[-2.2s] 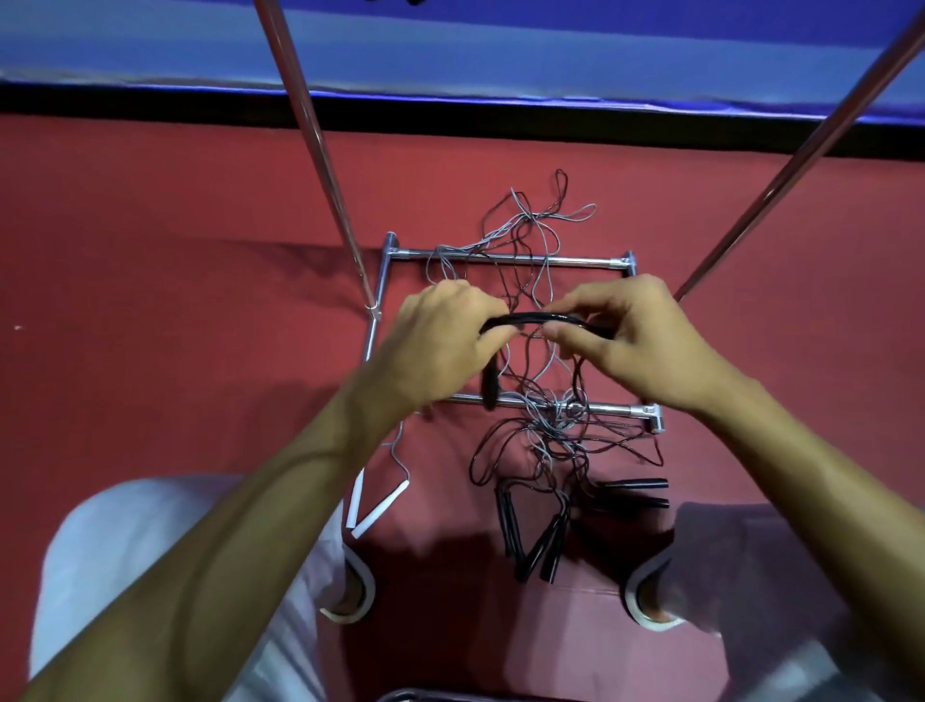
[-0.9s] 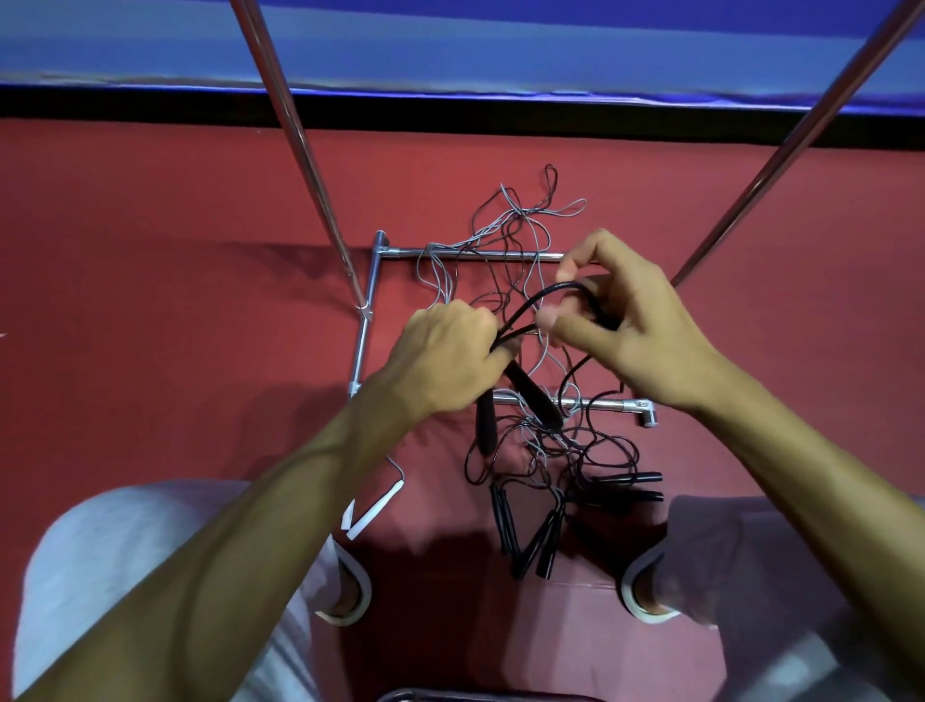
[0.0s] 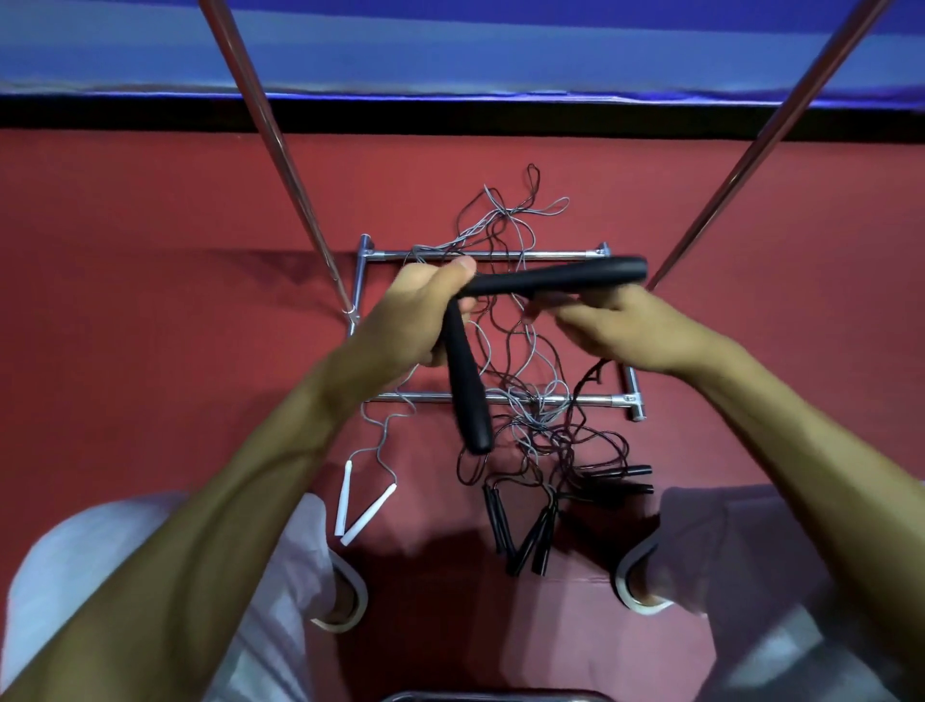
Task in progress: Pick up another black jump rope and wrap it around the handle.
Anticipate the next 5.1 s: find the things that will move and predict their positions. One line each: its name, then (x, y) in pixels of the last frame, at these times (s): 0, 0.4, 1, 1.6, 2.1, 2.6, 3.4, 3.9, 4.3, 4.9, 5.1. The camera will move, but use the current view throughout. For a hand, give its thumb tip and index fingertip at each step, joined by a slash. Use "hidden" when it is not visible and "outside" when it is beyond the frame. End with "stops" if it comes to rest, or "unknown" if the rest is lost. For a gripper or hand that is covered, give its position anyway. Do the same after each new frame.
black jump rope with thick handles: (484, 297) (447, 297) (468, 342) (486, 402) (527, 374) (540, 382) (523, 274) (527, 327) (567, 304) (555, 308) (562, 318)
left hand: (469, 260)/(461, 305) (400, 272)/(419, 302) (444, 275)/(423, 310) (467, 351)/(432, 357) (499, 329)/(467, 350) (506, 301)/(478, 356) (479, 293)/(474, 324) (474, 289)/(484, 348) (494, 301)/(502, 370) (492, 296)/(521, 315) (478, 285)/(520, 316)
right hand: (546, 302)/(539, 325) (448, 363)/(460, 381) (472, 367)/(477, 386) (485, 376)/(520, 386) (503, 324)/(524, 361) (507, 304)/(506, 351) (519, 309)/(536, 329) (510, 300)/(512, 338) (522, 287)/(538, 317) (539, 270)/(528, 300) (521, 298)/(483, 304)

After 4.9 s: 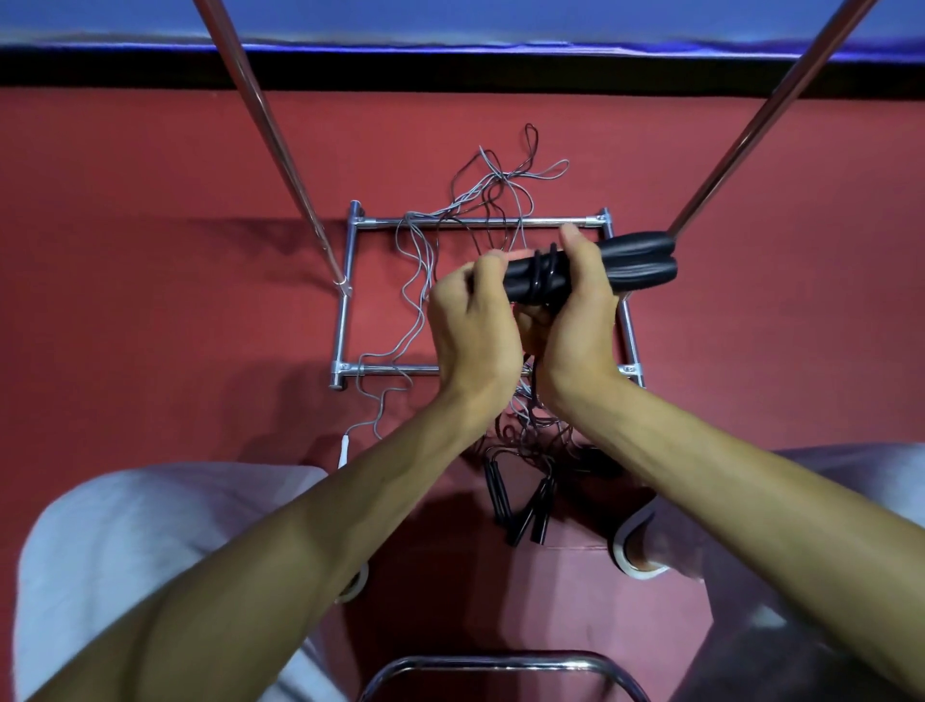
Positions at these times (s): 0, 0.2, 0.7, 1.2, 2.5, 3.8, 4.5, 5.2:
black jump rope with thick handles: (564, 274) (571, 284) (562, 280) (513, 297) (420, 248) (524, 367) (533, 347) (523, 352)
left hand: (495, 261)/(527, 281) (479, 249)/(525, 282) (479, 252)/(508, 291) (472, 282)/(441, 298) (395, 305)/(388, 300) (494, 287)/(456, 321) (502, 274)/(492, 343) (494, 273)/(446, 316)
right hand: (547, 231)/(534, 265) (526, 263)/(485, 270) (492, 256)/(485, 294) (518, 258)/(546, 295) (484, 334)/(503, 370) (532, 312)/(562, 343) (514, 289)/(539, 318) (511, 275)/(572, 306)

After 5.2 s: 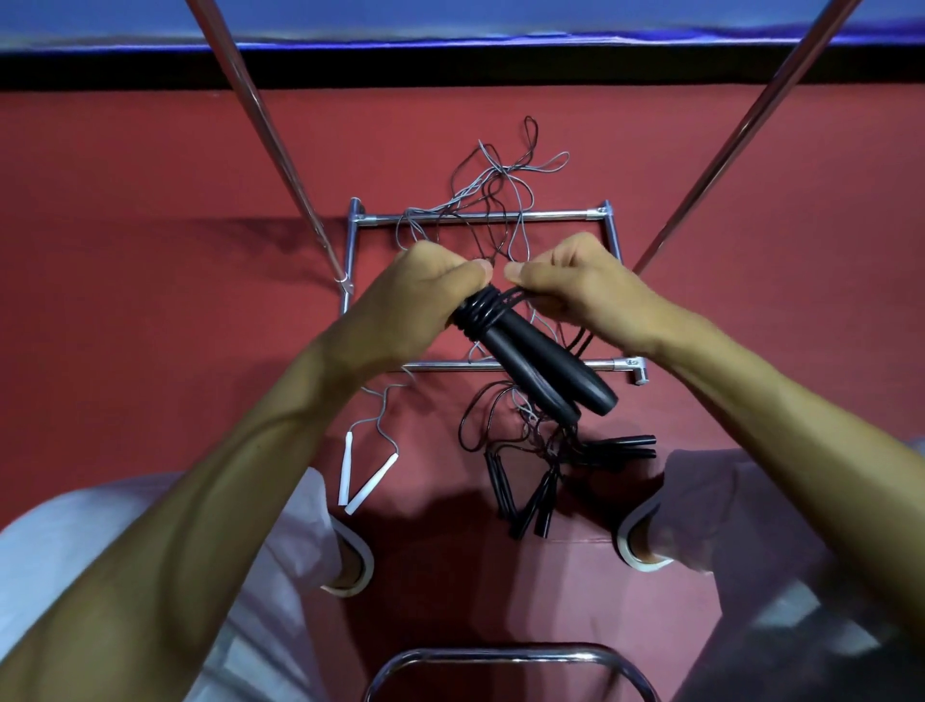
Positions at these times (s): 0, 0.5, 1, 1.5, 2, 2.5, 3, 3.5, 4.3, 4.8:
black jump rope with thick handles: (517, 344) (573, 350) (511, 274) (416, 216) (411, 221) (433, 228) (465, 270) (462, 352) (510, 322) (525, 317)
left hand: (487, 266)/(440, 310) (528, 278)/(491, 326) (458, 280)/(450, 303) (413, 293)/(400, 280) (410, 295)/(393, 279) (406, 286)/(398, 284) (399, 217)/(401, 266) (436, 269)/(408, 286) (484, 253)/(456, 304) (487, 246)/(466, 298)
right hand: (505, 268)/(565, 298) (517, 252)/(578, 292) (500, 308)/(512, 328) (516, 283)/(506, 297) (523, 275)/(526, 281) (510, 281)/(500, 324) (493, 297)/(493, 310) (495, 342)/(507, 332) (512, 272)/(510, 322) (517, 252)/(530, 298)

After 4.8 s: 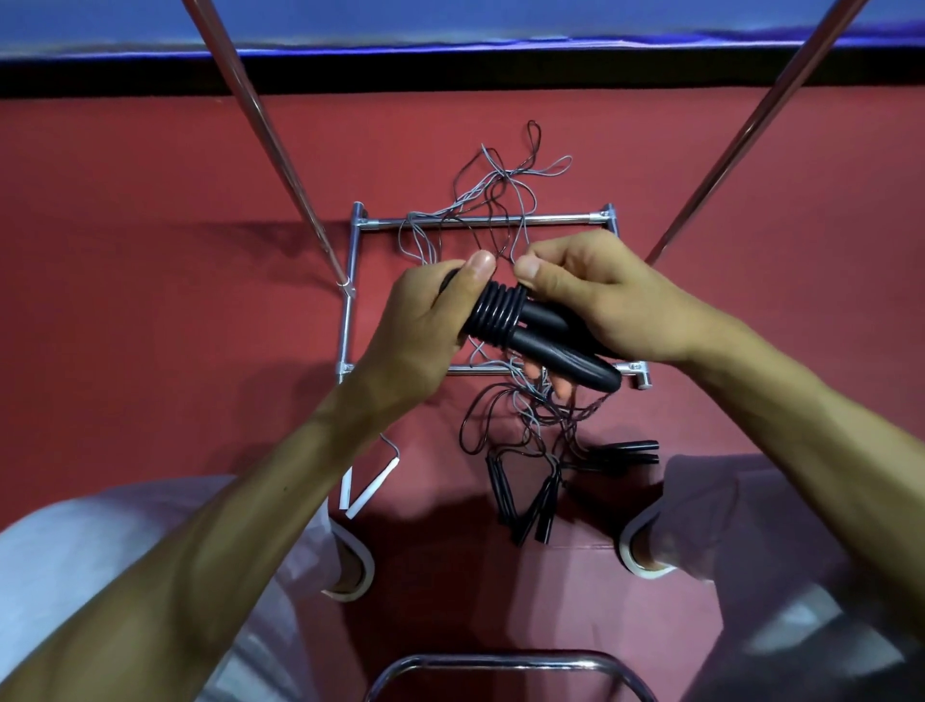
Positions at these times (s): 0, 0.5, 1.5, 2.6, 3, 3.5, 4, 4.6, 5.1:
black jump rope with thick handles: (523, 326) (519, 335) (474, 259) (415, 227) (415, 237) (459, 273) (471, 371) (494, 329) (497, 319)
left hand: (485, 254)/(465, 306) (480, 264)/(435, 327) (440, 286)/(424, 316) (413, 293)/(391, 289) (411, 301)/(394, 294) (389, 218)/(390, 261) (438, 285)/(408, 295) (458, 261)/(415, 306) (472, 234)/(423, 297)
right hand: (516, 260)/(529, 306) (506, 275)/(538, 310) (488, 286)/(508, 321) (514, 266)/(520, 299) (490, 281)/(497, 319) (494, 283)/(501, 306) (503, 370)/(514, 363) (508, 312)/(531, 348) (484, 286)/(501, 321)

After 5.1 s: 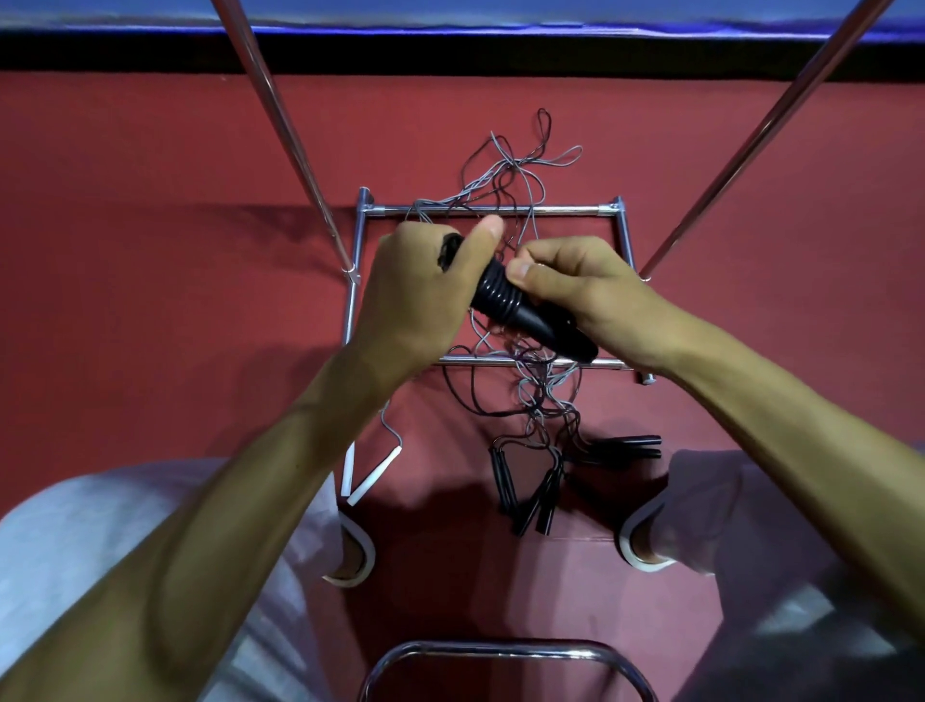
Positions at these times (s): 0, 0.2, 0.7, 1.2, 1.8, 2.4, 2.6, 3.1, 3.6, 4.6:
black jump rope with thick handles: (517, 307) (523, 317) (534, 266) (483, 235) (415, 195) (413, 204) (411, 208) (469, 262) (481, 355) (519, 315)
left hand: (495, 219)/(444, 283) (483, 243)/(449, 290) (479, 268)/(463, 298) (456, 280)/(435, 290) (412, 268)/(391, 259) (408, 277)/(383, 270) (403, 284)/(381, 274) (398, 213)/(402, 262) (445, 261)/(413, 265) (469, 254)/(434, 297)
right hand: (505, 273)/(521, 309) (514, 281)/(545, 317) (528, 305)/(578, 311) (527, 277)/(546, 262) (558, 246)/(537, 272) (544, 256)/(533, 302) (523, 271)/(540, 282) (526, 275)/(538, 298) (508, 345)/(545, 360) (537, 285)/(574, 309)

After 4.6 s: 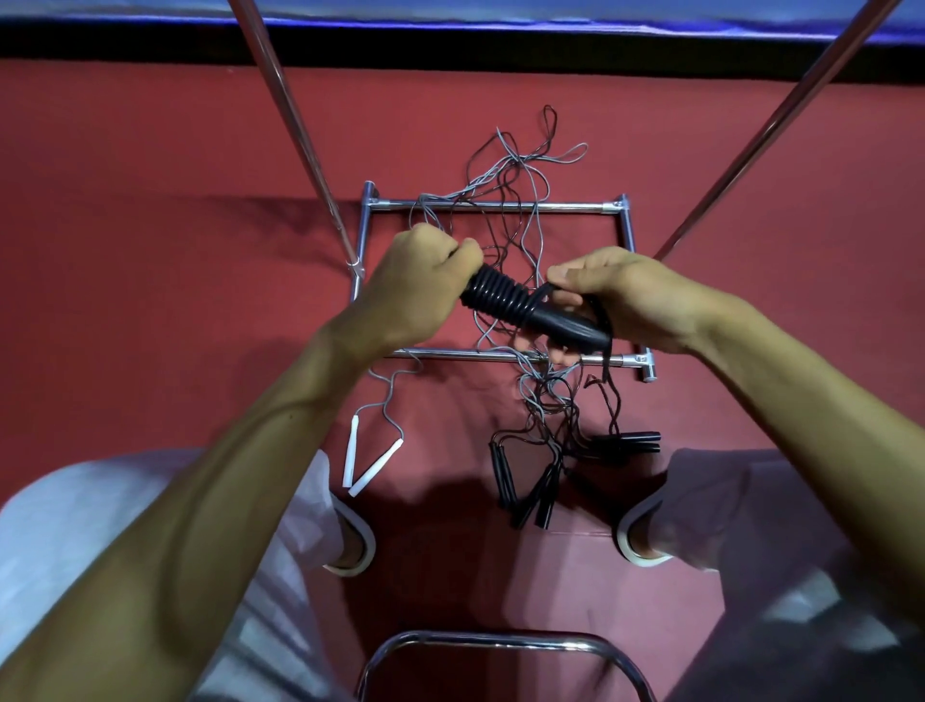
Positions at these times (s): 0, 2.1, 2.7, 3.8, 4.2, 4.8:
black jump rope with thick handles: (523, 307) (534, 303) (468, 248) (507, 286) (515, 306) (522, 360)
left hand: (474, 246)/(440, 287) (560, 316)/(522, 298) (474, 213)/(481, 261) (527, 290)/(481, 299) (533, 315)/(505, 290) (553, 363)/(503, 383)
right hand: (541, 277)/(577, 301) (539, 331)/(550, 334) (550, 265)/(546, 295) (564, 282)/(573, 300) (530, 296)/(530, 330) (544, 315)/(549, 313)

